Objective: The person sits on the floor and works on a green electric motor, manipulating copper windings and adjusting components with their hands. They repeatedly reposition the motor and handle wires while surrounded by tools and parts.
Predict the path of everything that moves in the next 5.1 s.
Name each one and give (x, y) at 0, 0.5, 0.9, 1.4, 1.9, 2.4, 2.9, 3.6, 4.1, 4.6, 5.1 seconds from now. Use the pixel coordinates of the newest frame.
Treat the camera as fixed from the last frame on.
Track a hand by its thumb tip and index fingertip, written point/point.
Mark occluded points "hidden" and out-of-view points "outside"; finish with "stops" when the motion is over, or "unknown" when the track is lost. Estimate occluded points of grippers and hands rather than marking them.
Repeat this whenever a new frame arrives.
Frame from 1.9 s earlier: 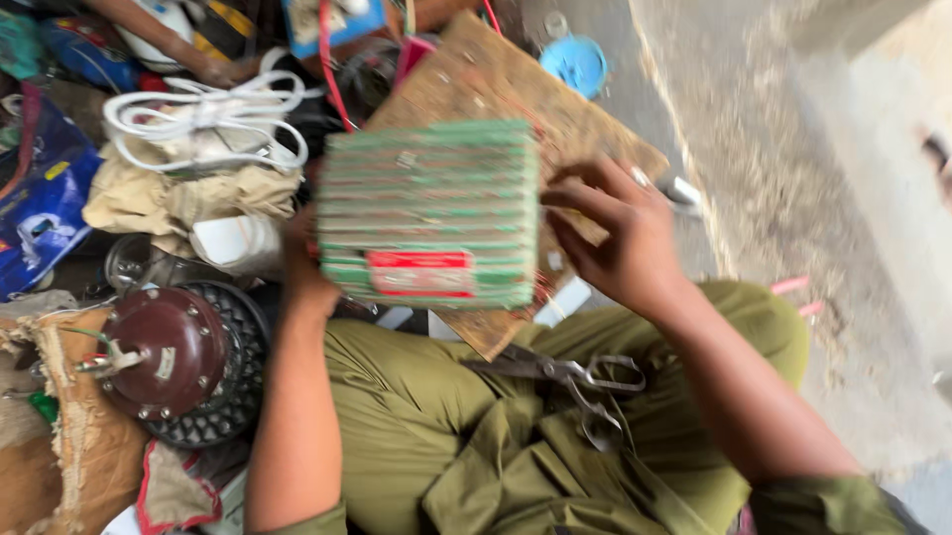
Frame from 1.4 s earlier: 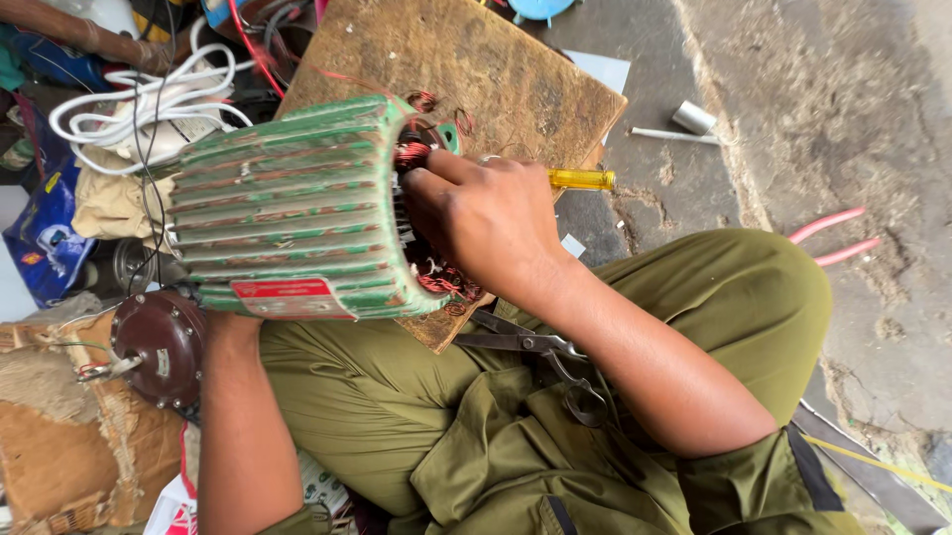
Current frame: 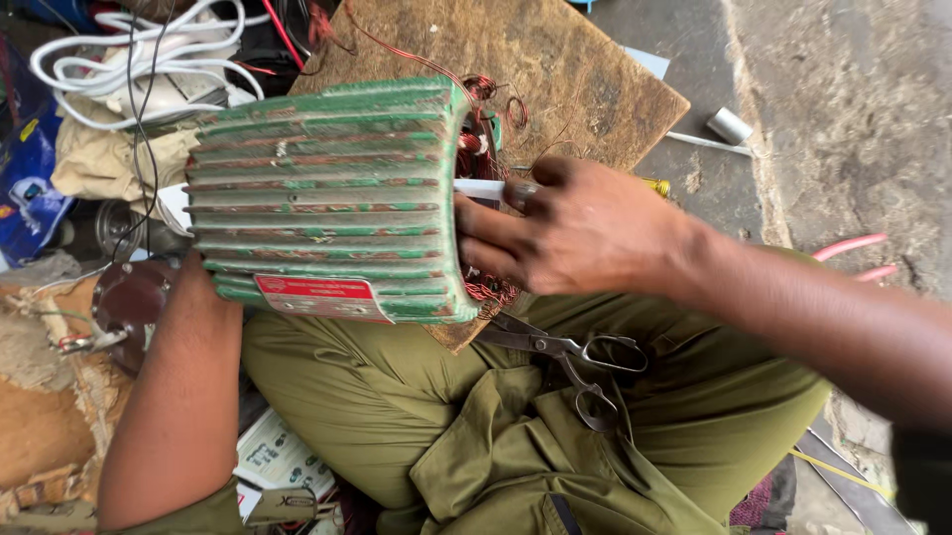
green ribbed electric motor housing with copper windings: (335, 204) (351, 204) (340, 205) (350, 204) (360, 187) (459, 180) (528, 163) (530, 175) (536, 168) (546, 168) (536, 161)
left hand: (246, 126)/(279, 119) (272, 211)/(273, 208) (257, 212)/(266, 213) (291, 231)/(279, 211) (264, 176)/(287, 164) (352, 221)/(307, 141) (394, 206)/(368, 131) (388, 217)/(349, 137) (380, 211)/(363, 149) (405, 201)/(374, 137) (364, 208)/(339, 179)
right hand: (513, 243)/(474, 226) (515, 221)/(484, 203) (513, 224)/(547, 211) (524, 243)/(533, 236) (481, 208)/(472, 176) (546, 188)/(531, 146) (602, 124)/(603, 81) (611, 109)/(611, 62) (622, 115)/(621, 65) (633, 126)/(630, 73) (647, 179)/(624, 140)

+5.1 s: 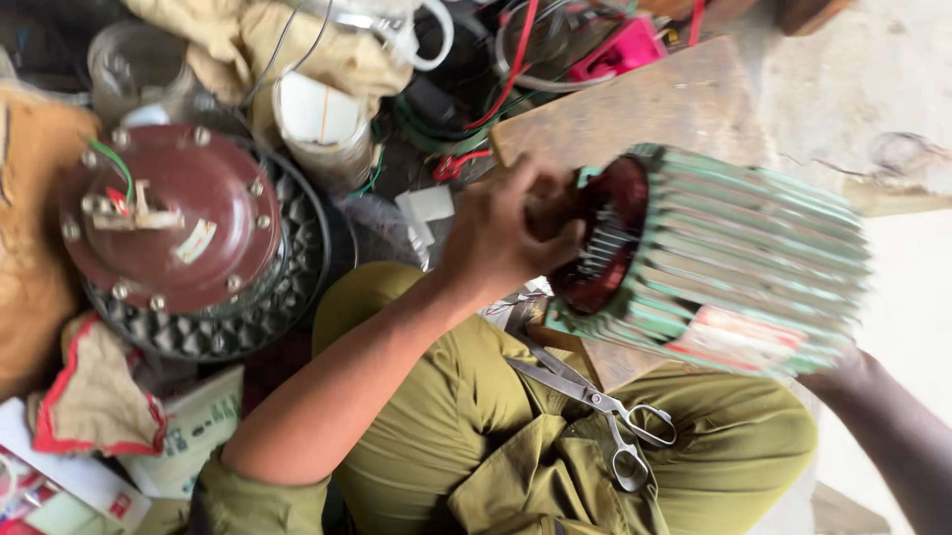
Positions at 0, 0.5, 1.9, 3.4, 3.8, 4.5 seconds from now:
green ribbed electric motor housing with copper windings: (711, 260) (661, 256) (665, 255) (703, 259) (726, 274) (764, 304)
left hand: (576, 228)/(559, 190) (566, 215)/(546, 219) (553, 220)/(569, 183) (581, 226)/(586, 171) (590, 239)/(607, 163) (599, 263)/(605, 178)
right hand: (726, 302)/(726, 268) (718, 300)/(690, 289) (675, 282)/(679, 241) (737, 310)/(743, 276) (765, 307)/(786, 266) (843, 384)/(850, 341)

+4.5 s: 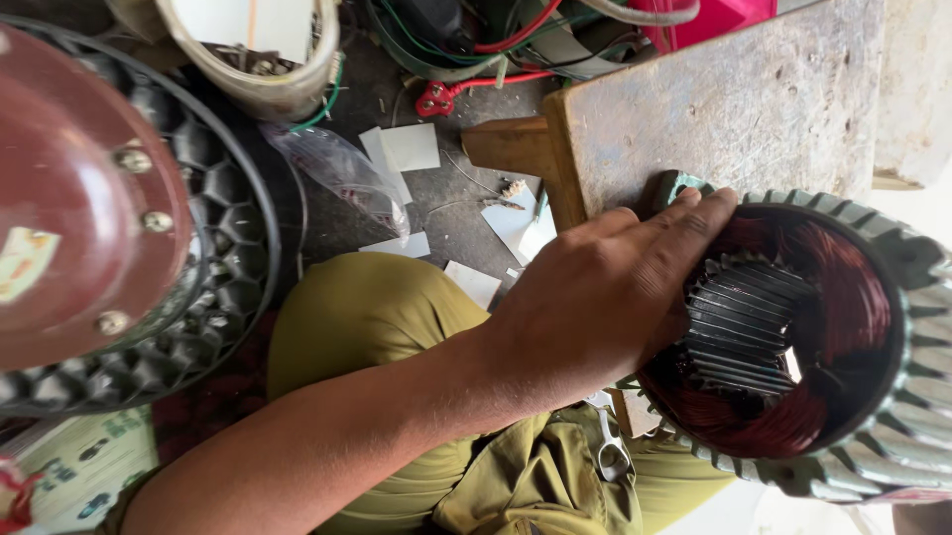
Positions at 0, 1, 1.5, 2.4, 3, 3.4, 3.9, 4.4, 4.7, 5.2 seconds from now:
green ribbed electric motor housing with copper windings: (818, 342) (780, 302) (725, 236) (656, 237) (670, 241) (665, 241) (653, 233) (663, 246) (642, 244) (651, 244)
left hand: (667, 295)/(712, 188) (712, 236)/(686, 170) (639, 205)/(601, 170) (584, 208)/(563, 209) (607, 225)/(620, 169) (614, 237)/(666, 175) (562, 210)/(563, 180) (562, 218)/(549, 205) (551, 217)/(540, 211) (552, 207)/(546, 200)
right hand: (833, 398)/(852, 358) (776, 348)/(781, 319) (728, 294)/(718, 277) (695, 275)/(672, 257) (698, 280)/(725, 245) (672, 268)/(687, 234) (688, 267)/(691, 234) (704, 305)/(687, 276) (688, 289)/(674, 267) (690, 291)/(672, 267)

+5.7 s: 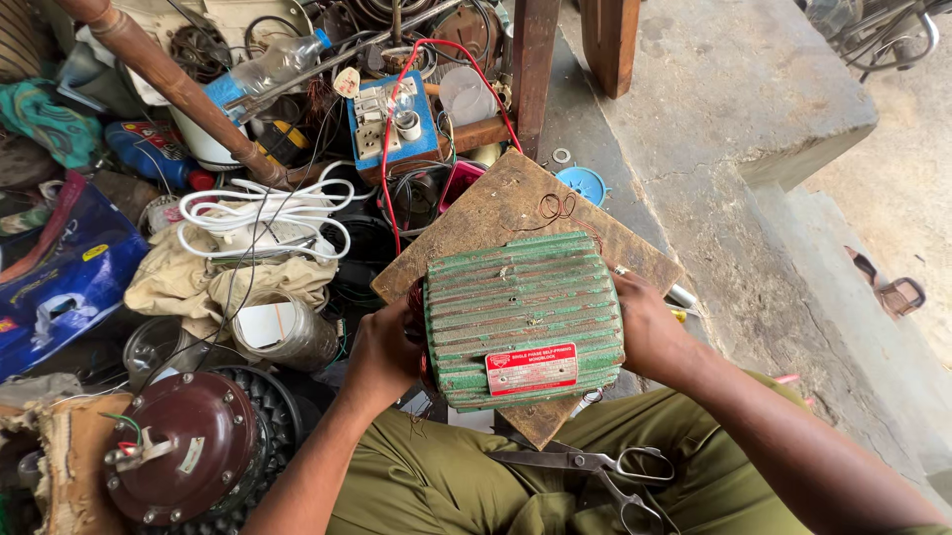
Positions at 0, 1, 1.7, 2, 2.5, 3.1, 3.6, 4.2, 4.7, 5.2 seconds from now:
green ribbed electric motor housing with copper windings: (522, 320) (553, 316) (551, 319) (549, 323) (551, 316) (549, 320) (544, 323) (541, 321) (550, 312) (547, 315)
left hand: (450, 333)/(440, 308) (443, 331)/(433, 326) (439, 333)/(433, 341) (438, 336)/(428, 349) (442, 330)/(434, 309) (450, 334)/(441, 321) (443, 336)/(431, 318) (434, 333)/(434, 335) (444, 326)/(436, 306) (447, 330)/(440, 323)
right hand: (588, 335)/(568, 303) (612, 338)/(589, 306) (635, 334)/(598, 326) (632, 322)/(586, 316) (630, 341)/(611, 312) (594, 336)/(578, 308) (599, 343)/(579, 312) (610, 268)/(566, 286) (632, 334)/(622, 315) (598, 331)/(593, 305)

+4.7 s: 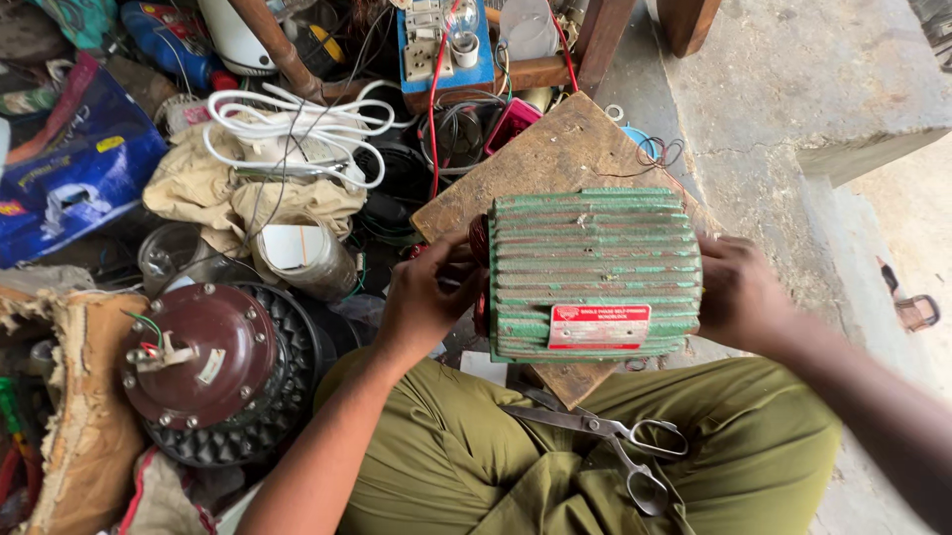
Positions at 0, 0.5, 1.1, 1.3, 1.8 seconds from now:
left hand: (484, 273)/(477, 251) (484, 278)/(477, 269) (477, 278)/(465, 278) (477, 278)/(461, 281) (479, 279)/(474, 282)
right hand: (668, 310)/(661, 289) (634, 301)/(633, 274) (629, 299)/(615, 269) (651, 320)/(630, 290) (690, 259)/(627, 270)

